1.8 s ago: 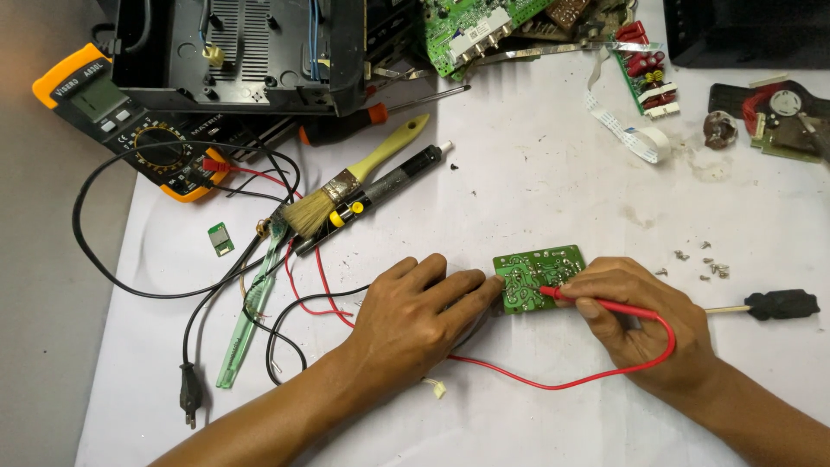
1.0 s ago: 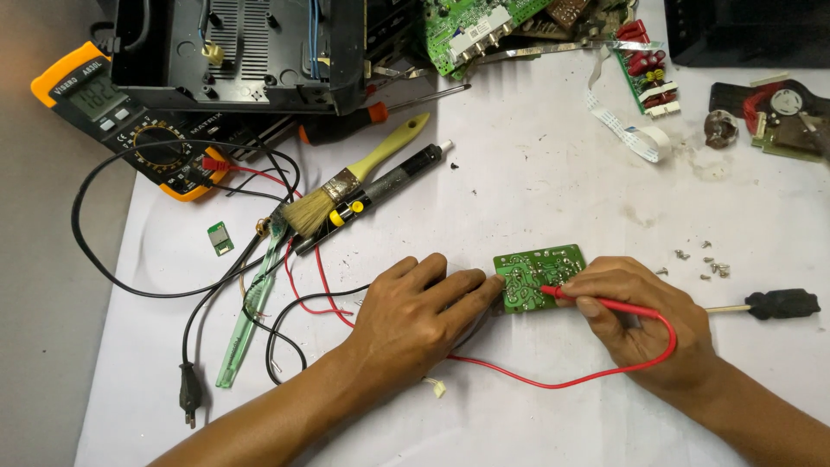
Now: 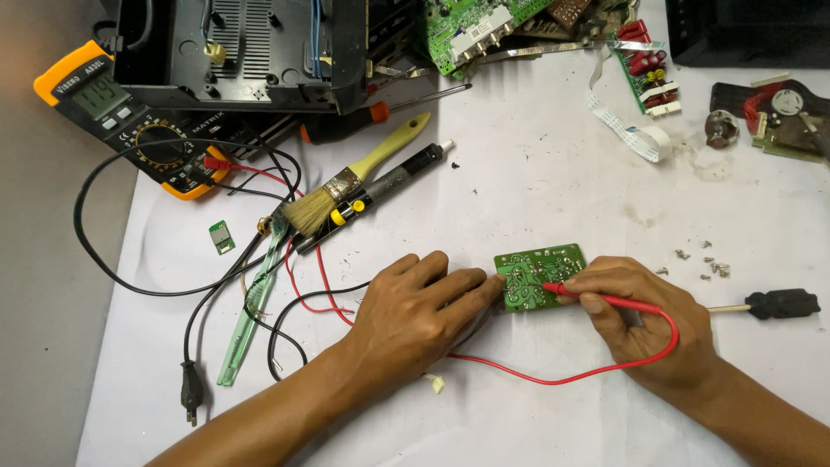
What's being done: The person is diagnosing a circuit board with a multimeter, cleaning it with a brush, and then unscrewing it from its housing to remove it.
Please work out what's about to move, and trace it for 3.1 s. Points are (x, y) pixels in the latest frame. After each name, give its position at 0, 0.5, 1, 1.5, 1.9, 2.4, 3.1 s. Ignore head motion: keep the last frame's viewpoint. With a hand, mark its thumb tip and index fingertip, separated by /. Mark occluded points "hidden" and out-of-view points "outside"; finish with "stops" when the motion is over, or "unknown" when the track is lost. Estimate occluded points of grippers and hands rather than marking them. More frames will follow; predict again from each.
right hand: (587, 295)/(574, 286) (586, 296)/(574, 285) (590, 292)/(580, 285) (577, 304)/(561, 290) (579, 301)/(562, 291) (570, 310)/(557, 293) (575, 308)/(557, 288)

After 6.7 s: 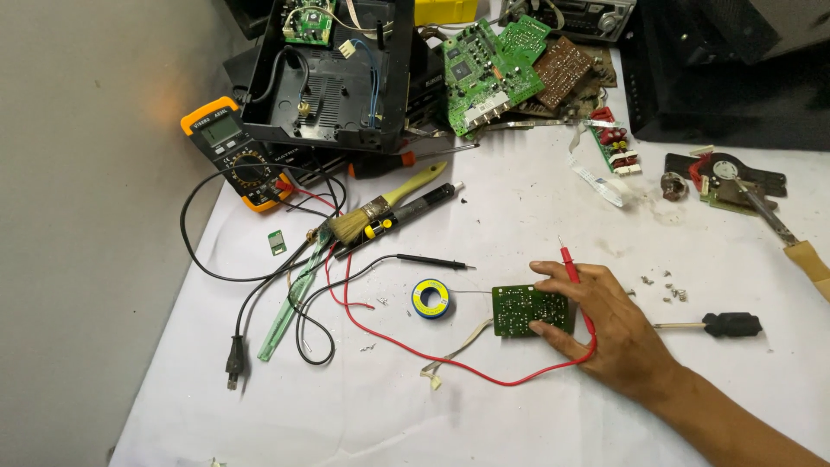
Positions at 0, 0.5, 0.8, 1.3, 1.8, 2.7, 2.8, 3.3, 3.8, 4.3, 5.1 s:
small green and brown circuit board: (532, 311) (534, 310) (530, 310) (532, 309) (522, 275) (516, 285) (516, 285) (514, 286) (513, 291) (383, 201) (447, 257)
red multimeter probe: (573, 274) (574, 272) (571, 271) (600, 260) (610, 255) (616, 282) (614, 280) (612, 280) (600, 273) (567, 275) (565, 271)
right hand: (532, 327)/(541, 286) (535, 326)/(541, 285) (530, 327)/(538, 283) (547, 319)/(561, 273) (559, 299)/(573, 267) (565, 306)/(575, 305) (565, 308)/(573, 303) (561, 312)/(570, 305) (555, 310)/(565, 296) (627, 309)/(561, 254) (416, 182)/(402, 173)

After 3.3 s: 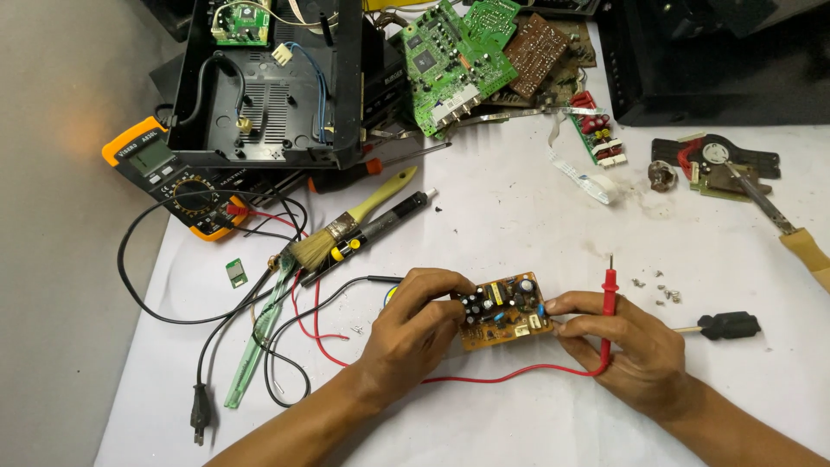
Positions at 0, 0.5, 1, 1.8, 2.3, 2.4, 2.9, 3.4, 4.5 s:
small green and brown circuit board: (503, 311) (502, 317) (348, 231) (425, 292) (456, 304) (459, 303) (470, 302) (484, 306) (499, 305)
red multimeter probe: (610, 296) (599, 288) (558, 286) (552, 288) stops
yellow-handled paintbrush: (353, 217) (353, 217) (353, 217) (339, 221) (534, 162) (601, 211) (623, 328) (555, 402) (551, 400)
left hand: (451, 301)/(456, 313) (484, 332)/(484, 289) (337, 244)/(338, 228) (361, 268)/(446, 272) (398, 284)/(472, 279) (405, 293)/(468, 279) (423, 293)/(474, 270) (450, 306)/(492, 278) (458, 304)/(492, 281)
right hand: (556, 334)/(566, 328) (550, 332)/(559, 319) (626, 316)/(552, 263) (389, 192)/(372, 182) (581, 176)/(598, 162) (642, 212)/(665, 203) (571, 303)/(565, 294) (515, 378)/(513, 356) (518, 389)/(506, 358)

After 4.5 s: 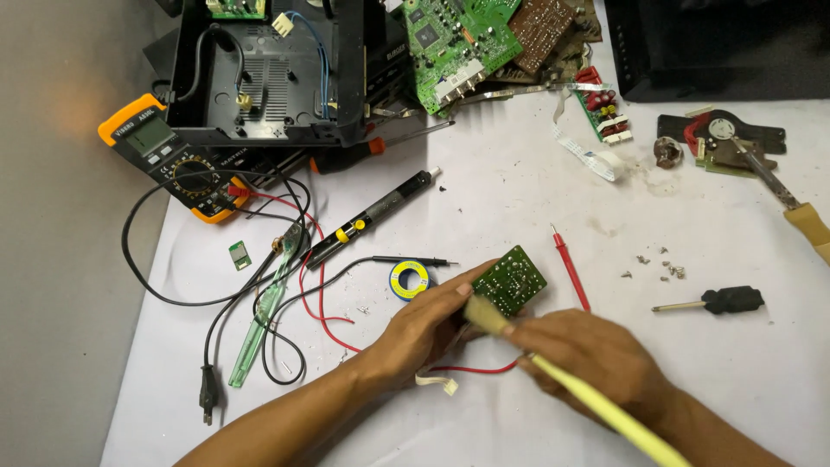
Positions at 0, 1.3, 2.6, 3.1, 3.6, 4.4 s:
small green and brown circuit board: (506, 285) (494, 287) (480, 303) (486, 294) stops
yellow-handled paintbrush: (560, 375) (613, 315) (669, 324) (644, 320) (561, 371) (607, 376)
left hand: (465, 285)/(498, 262) (462, 282)/(508, 265) (494, 364)/(489, 252) (495, 342)/(484, 252) (489, 336)/(490, 264) (488, 335)/(488, 265)
right hand: (526, 366)/(514, 336) (569, 293)/(563, 273) (644, 305)/(637, 280) (621, 303)/(609, 265) (535, 348)/(526, 326) (563, 345)/(549, 340)

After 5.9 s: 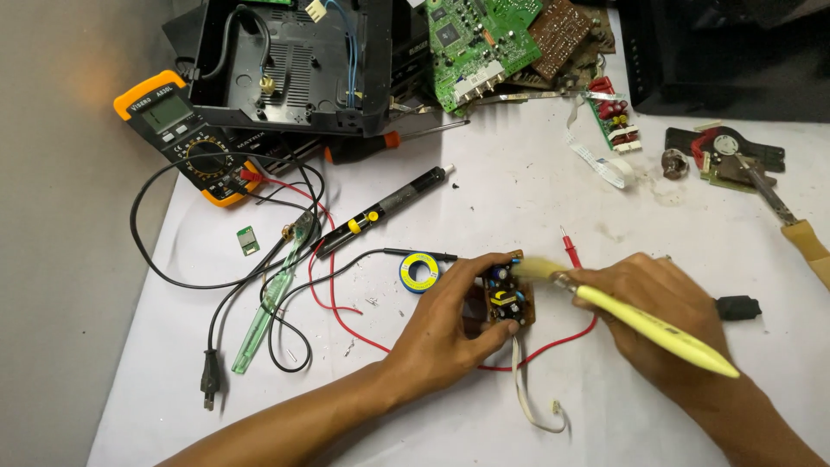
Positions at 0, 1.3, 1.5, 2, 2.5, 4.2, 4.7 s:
small green and brown circuit board: (507, 293) (507, 278) (504, 271) (513, 280) (521, 290) (504, 287) (506, 290)
yellow-handled paintbrush: (616, 309) (642, 302) (615, 348) (689, 290) (658, 341) (614, 356) (614, 356)
left hand: (508, 327)/(512, 258) (491, 293)/(495, 252) (493, 295)/(496, 254) (499, 300)/(501, 255) (508, 314)/(507, 265) (481, 299)/(487, 249) (482, 303)/(489, 251)
right hand: (584, 293)/(573, 282) (611, 286)/(598, 269) (572, 336)/(565, 313) (636, 283)/(647, 257) (609, 322)/(610, 297) unknown

